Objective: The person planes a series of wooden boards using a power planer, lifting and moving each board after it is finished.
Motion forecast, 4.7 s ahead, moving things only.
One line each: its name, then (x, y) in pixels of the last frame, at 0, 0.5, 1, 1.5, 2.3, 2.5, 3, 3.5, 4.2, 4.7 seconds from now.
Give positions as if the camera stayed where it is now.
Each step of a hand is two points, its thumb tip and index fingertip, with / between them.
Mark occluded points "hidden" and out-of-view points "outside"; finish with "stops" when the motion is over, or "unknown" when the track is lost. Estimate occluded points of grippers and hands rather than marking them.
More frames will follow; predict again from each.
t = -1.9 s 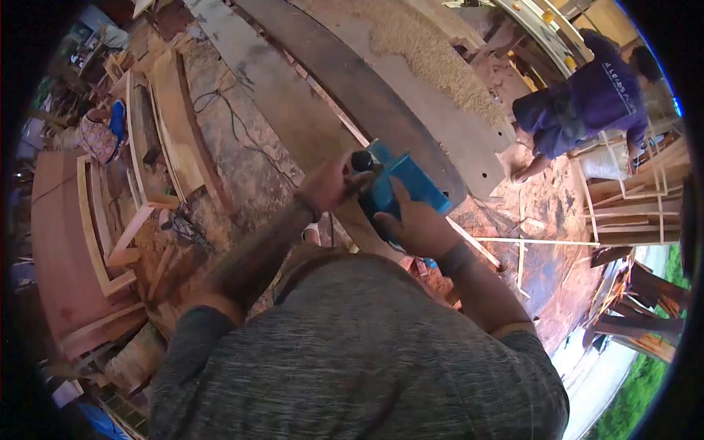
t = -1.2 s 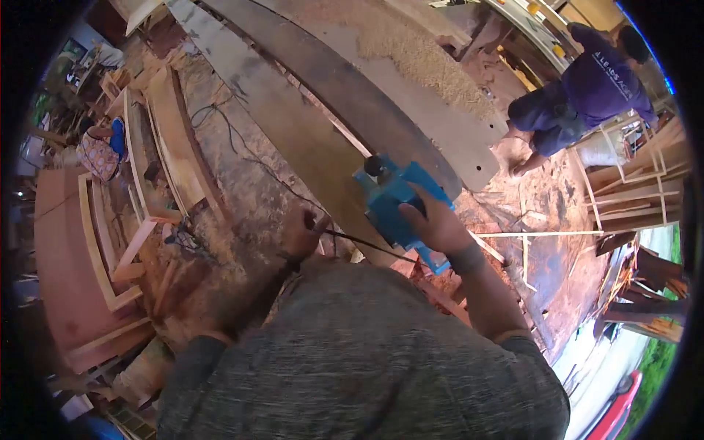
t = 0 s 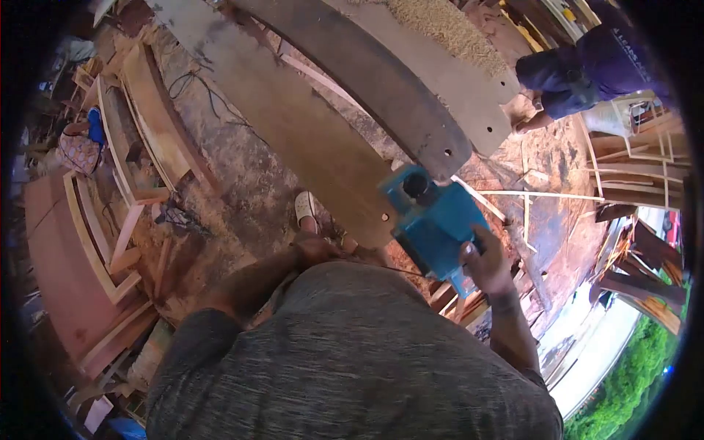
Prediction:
blue electric power planer: (437, 228) (398, 191) (279, 86) (313, 118) (297, 121) (259, 90) (322, 159) (362, 196) (233, 71) (286, 159)
black power cord: (387, 267) (357, 258) (347, 202) (310, 205) (352, 213) (320, 187) (355, 273) (357, 278) (298, 196) (293, 251)
left hand: (337, 259)/(340, 250) (307, 260)/(316, 249) (282, 259)/(283, 249) (303, 283)/(306, 273) (294, 281)/(297, 268) (274, 276)/(270, 259) (299, 288)/(297, 277) (288, 292)/(288, 269) (230, 287)/(226, 275) (182, 303)/(175, 299)
right hand: (463, 244)/(465, 228) (416, 206)/(420, 206) (271, 65)/(274, 55) (314, 101)/(328, 114) (295, 111)/(306, 111) (236, 68)/(256, 69) (325, 152)/(331, 144) (383, 217)/(385, 199) (212, 57)/(231, 60) (277, 129)/(288, 123)

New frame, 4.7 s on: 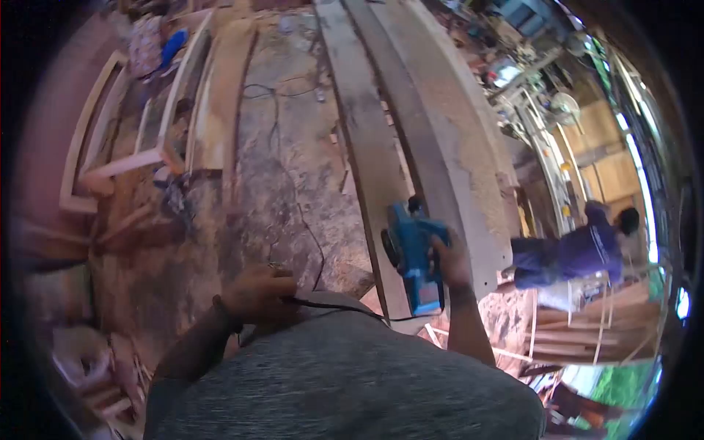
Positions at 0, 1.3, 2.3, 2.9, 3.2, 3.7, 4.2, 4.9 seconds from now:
blue electric power planer: (416, 251) (468, 165) (470, 152) (479, 155) (477, 163) (473, 170) stops
black power cord: (347, 309) (375, 186) (388, 177) stops
left hand: (295, 306)/(286, 298) (335, 156)/(332, 160) (375, 105)/(377, 112) (398, 121)/(397, 122) (426, 127)/(423, 128) (493, 162)/(494, 157) (489, 164)/(487, 160) (490, 166)/(489, 161)
right hand: (434, 235)/(433, 234) (478, 152)/(488, 160) (404, 191)/(417, 201) (475, 152)/(494, 157) (476, 157)/(492, 167) (478, 161)/(489, 168) (477, 162)/(488, 170) (481, 168)/(484, 171)

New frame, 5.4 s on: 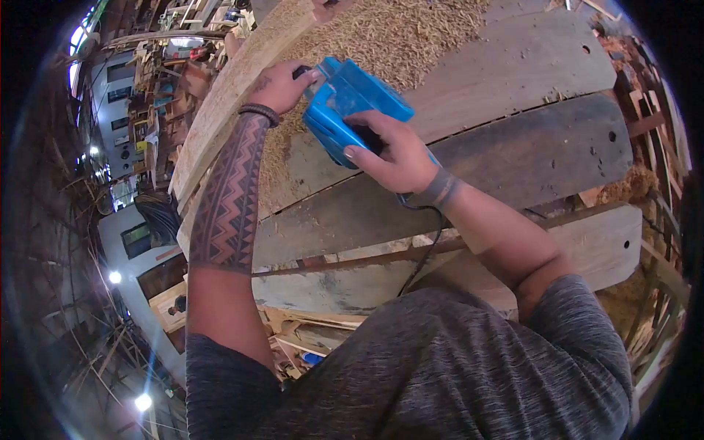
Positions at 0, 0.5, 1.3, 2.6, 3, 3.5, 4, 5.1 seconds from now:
blue electric power planer: (354, 114) (355, 114) (355, 113) (343, 124) (352, 128) stops
left hand: (318, 73)/(308, 71) (316, 73)/(305, 69) (317, 73)/(307, 70) (323, 220)/(312, 197) (327, 294)/(309, 282) (318, 295)/(296, 284) (273, 286)/(257, 282) (310, 330)/(302, 326)
right hand: (353, 151)/(351, 124) (351, 152)/(350, 122) (352, 152)/(351, 124) (347, 149)/(346, 125) (356, 132)/(356, 114) (366, 261)/(336, 252) (399, 340)/(407, 321) (410, 164)/(401, 144)

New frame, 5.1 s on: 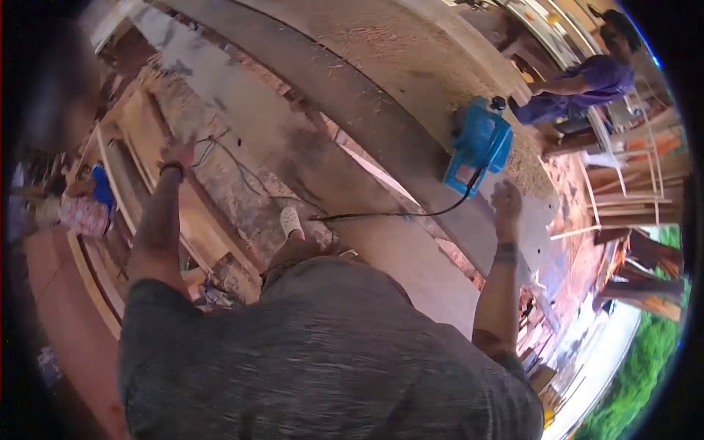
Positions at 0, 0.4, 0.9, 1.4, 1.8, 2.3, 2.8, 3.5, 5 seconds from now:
blue electric power planer: (481, 144) (477, 146) (435, 221) (309, 311) (220, 197) (236, 111) (181, 70) (143, 43) (125, 14)
black power cord: (385, 214) (385, 214) (359, 247) (358, 280) (339, 239) (230, 201) (147, 130) (151, 59) (127, 32)
left hand: (199, 149)/(193, 136) (251, 317)/(252, 312) (312, 305)/(300, 276) (298, 334)/(290, 311) (289, 298)/(283, 288) (180, 224)/(175, 227) (112, 134)/(114, 136) (135, 47)/(136, 44) (117, 52)/(121, 53)
right hand: (498, 188)/(501, 180) (497, 135)/(492, 133) (467, 189)/(457, 191) (321, 332)/(290, 277) (193, 96)/(168, 126) (223, 92)/(234, 98) (165, 59)/(179, 57) (124, 43)/(136, 34) (120, 10)/(125, 12)

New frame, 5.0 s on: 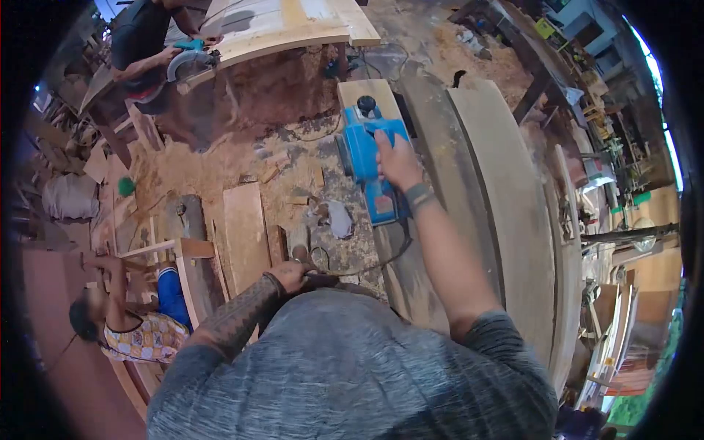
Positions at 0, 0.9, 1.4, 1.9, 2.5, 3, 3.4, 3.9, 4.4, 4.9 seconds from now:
blue electric power planer: (374, 156) (372, 142) (359, 103) (379, 139) (385, 122) (372, 100) (388, 163) (354, 80) (416, 191) (384, 104)
black power cord: (363, 271) (318, 225) (350, 206) (321, 211) (321, 211) (356, 177) (320, 226) (343, 192) (328, 228) (328, 228)
left hand: (309, 280)/(311, 274) (287, 247)/(287, 245) (296, 235)/(298, 227) (364, 94)/(358, 85) (361, 64)/(361, 61) (319, 179)/(322, 190) (292, 213)/(289, 216) (281, 222)/(276, 229) (321, 173)/(329, 180) (349, 158)/(357, 162)
right hand: (377, 132)/(381, 149) (384, 133)/(382, 143) (364, 83)/(366, 98) (384, 115)/(382, 131) (393, 107)/(392, 122) (375, 73)/(376, 90) (400, 166)/(397, 171) (353, 54)/(357, 70) (428, 201)/(426, 199) (391, 78)/(391, 95)

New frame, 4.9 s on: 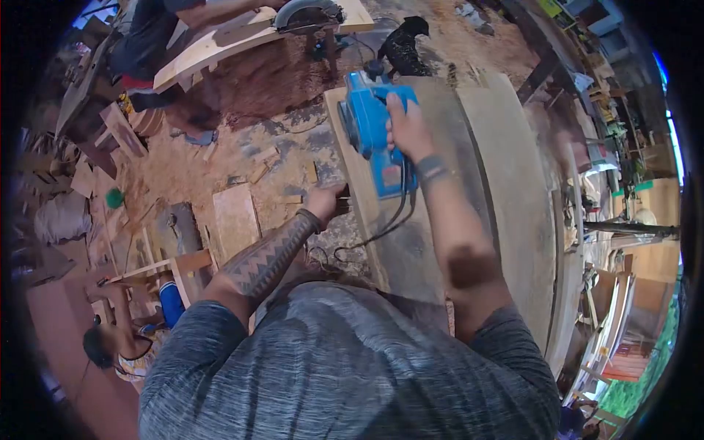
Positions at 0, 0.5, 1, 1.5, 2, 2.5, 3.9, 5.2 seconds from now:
blue electric power planer: (381, 130) (372, 109) (426, 216) (393, 123) (384, 109) (468, 322) (463, 361) (518, 332)
left hand: (341, 184)/(350, 187) (333, 172)/(344, 178) (351, 170)/(341, 151) (354, 173)/(341, 153) (340, 168)/(337, 150) (403, 193)/(394, 156) (417, 198)/(406, 156) (417, 197)/(402, 154)
right hand: (390, 96)/(389, 115) (380, 72)/(380, 88) (447, 225)/(442, 229) (404, 88)/(404, 109) (395, 72)/(399, 76) (487, 339)/(503, 314) (487, 368)/(487, 366) (482, 360)/(487, 360)

